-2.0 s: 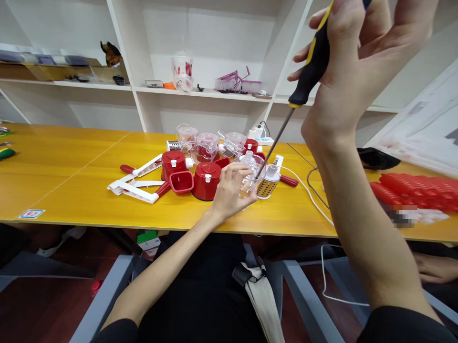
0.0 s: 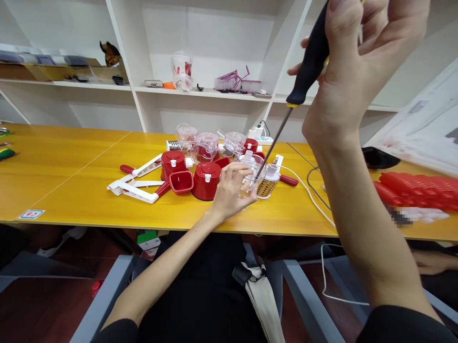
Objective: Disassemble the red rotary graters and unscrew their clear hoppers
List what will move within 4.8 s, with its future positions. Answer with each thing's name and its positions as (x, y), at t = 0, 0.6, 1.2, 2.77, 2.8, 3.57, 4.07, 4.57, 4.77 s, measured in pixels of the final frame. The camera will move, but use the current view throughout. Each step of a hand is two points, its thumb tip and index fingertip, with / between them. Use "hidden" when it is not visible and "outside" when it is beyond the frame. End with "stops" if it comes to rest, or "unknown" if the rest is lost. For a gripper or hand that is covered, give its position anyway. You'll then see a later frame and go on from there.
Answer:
black and yellow screwdriver: (295, 99) (299, 99) (300, 99) (377, 97) (376, 97) (324, 93) (294, 91) stops

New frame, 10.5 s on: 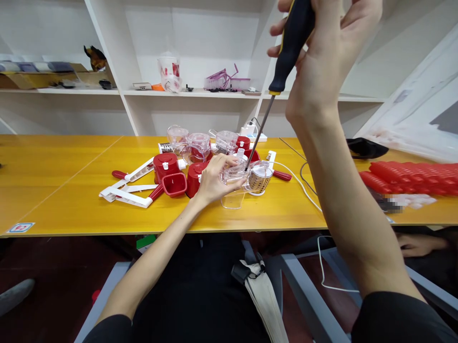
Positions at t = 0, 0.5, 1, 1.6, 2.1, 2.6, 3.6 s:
black and yellow screwdriver: (276, 88) (271, 87) (265, 86) (271, 85) (269, 85) (270, 85) (273, 84)

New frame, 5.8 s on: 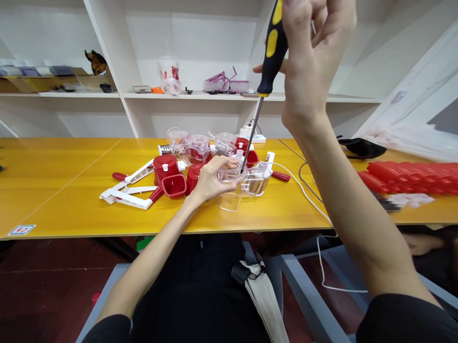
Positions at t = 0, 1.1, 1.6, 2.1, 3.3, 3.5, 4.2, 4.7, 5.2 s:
black and yellow screwdriver: (265, 89) (266, 90) (279, 82) (338, 148) (317, 142) (313, 142) (310, 141) (302, 141) (295, 142)
clear plastic grater hopper: (235, 183) (235, 183) (235, 183) (238, 182) (233, 185) (238, 183) (242, 184) (249, 175) (247, 172)
left hand: (237, 181)/(231, 173) (238, 180)/(232, 173) (237, 181)/(232, 173) (246, 181)/(242, 163) (234, 177)/(252, 169) (232, 177)/(257, 170) (244, 180)/(255, 164) (247, 181)/(260, 165) (238, 178)/(253, 165)
right hand: outside (276, 8)/outside outside (437, 133)/(456, 139) (377, 133)/(367, 139) (374, 134)/(362, 139) (370, 133)/(356, 141) (352, 129)/(342, 137) (339, 132)/(327, 137)

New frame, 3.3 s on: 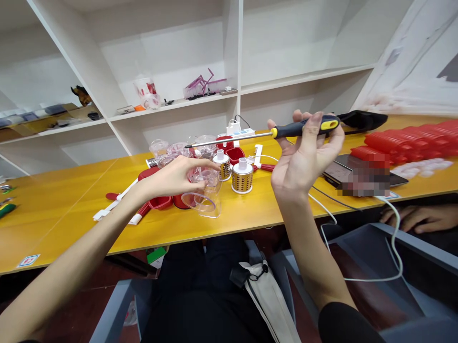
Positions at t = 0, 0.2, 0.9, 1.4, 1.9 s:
black and yellow screwdriver: (276, 132) (272, 133) (270, 132) (265, 133) (261, 135)
clear plastic grater hopper: (205, 190) (208, 187) (215, 188) (220, 177) (219, 174)
left hand: (204, 182)/(222, 171) (202, 182)/(225, 171) (215, 183)/(226, 164) (219, 183)/(230, 165) (213, 182)/(223, 166)
right hand: (324, 113)/(326, 119) (321, 115)/(321, 120) (320, 114)/(317, 123) (306, 113)/(305, 121) (297, 117)/(292, 124)

